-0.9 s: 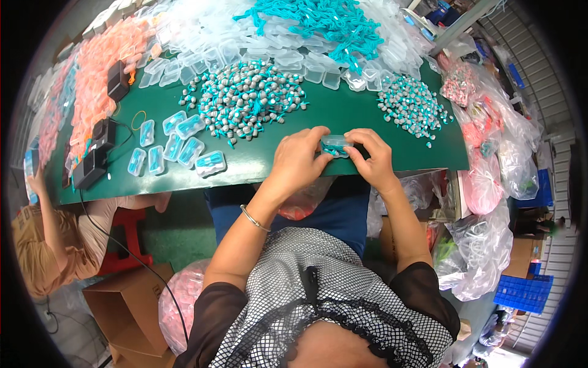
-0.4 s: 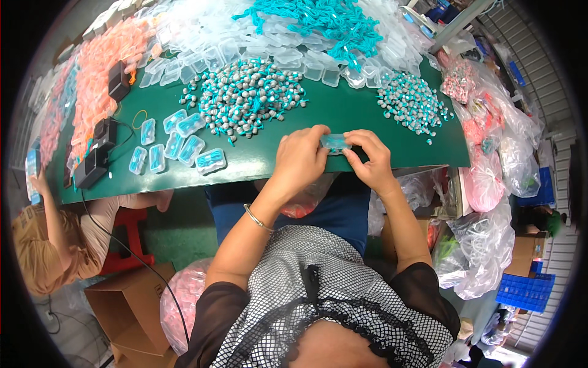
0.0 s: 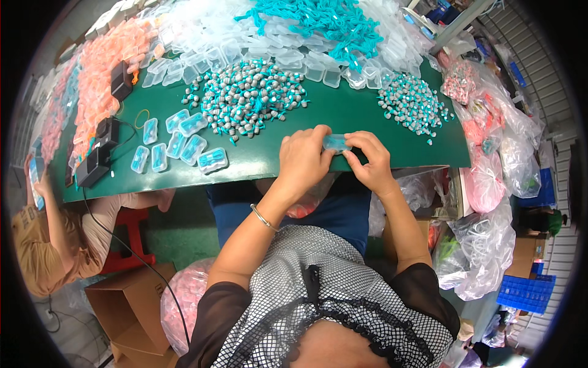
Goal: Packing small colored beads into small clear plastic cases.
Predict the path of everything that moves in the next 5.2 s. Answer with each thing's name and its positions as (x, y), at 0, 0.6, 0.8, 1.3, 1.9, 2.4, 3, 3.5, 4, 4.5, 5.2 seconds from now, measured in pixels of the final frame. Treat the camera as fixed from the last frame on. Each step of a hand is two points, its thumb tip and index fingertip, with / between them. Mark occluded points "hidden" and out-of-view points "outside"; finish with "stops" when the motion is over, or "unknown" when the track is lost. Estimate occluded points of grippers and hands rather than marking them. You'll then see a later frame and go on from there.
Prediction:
clear plastic case filled with teal pieces: (336, 143) (336, 144) (331, 151) (163, 142) (162, 135) (162, 130) stops
open clear hinged plastic case: hidden hidden hidden hidden (335, 78) (338, 118) (337, 124) (337, 124) (337, 124) (337, 124) (323, 130)
small gray and teal bead: hidden hidden hidden hidden hidden hidden hidden (374, 109) (366, 124) (341, 135) (352, 130)
left hand: (330, 150)/(327, 133) (329, 150)/(328, 133) (325, 154)/(317, 148) (176, 132)/(166, 125) (181, 130)/(172, 124) (284, 122)/(282, 116) (281, 120)/(285, 119) (304, 136)/(304, 132) (324, 137)/(325, 132) (332, 137)/(330, 134) (317, 144)/(316, 125)
right hand: (346, 151)/(349, 143) (341, 153)/(344, 139) (335, 156)/(336, 144) (333, 149)/(329, 140) (331, 91)/(331, 79) (328, 134)/(331, 127) (381, 110)/(383, 104) (375, 110)/(377, 105) (369, 129)/(368, 120) (346, 136)/(343, 131) (320, 95)/(315, 90)

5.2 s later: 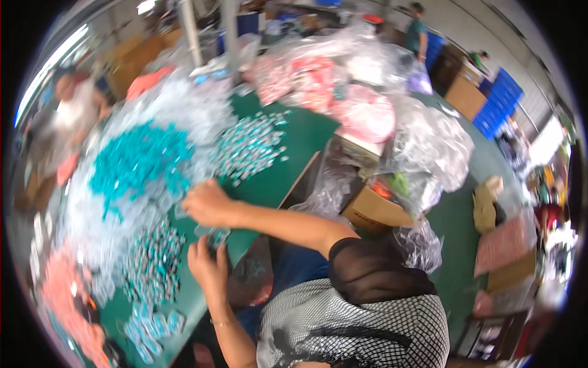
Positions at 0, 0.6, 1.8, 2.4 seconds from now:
open clear hinged plastic case: (213, 236) (219, 220) (215, 226) (216, 225)
left hand: (221, 247)/(207, 236) (231, 237)/(216, 221) (229, 241)/(224, 231) (230, 239)/(218, 226)
right hand: (192, 212)/(187, 212) (239, 206)/(235, 205) (229, 218)/(225, 213) (203, 178)/(199, 169)

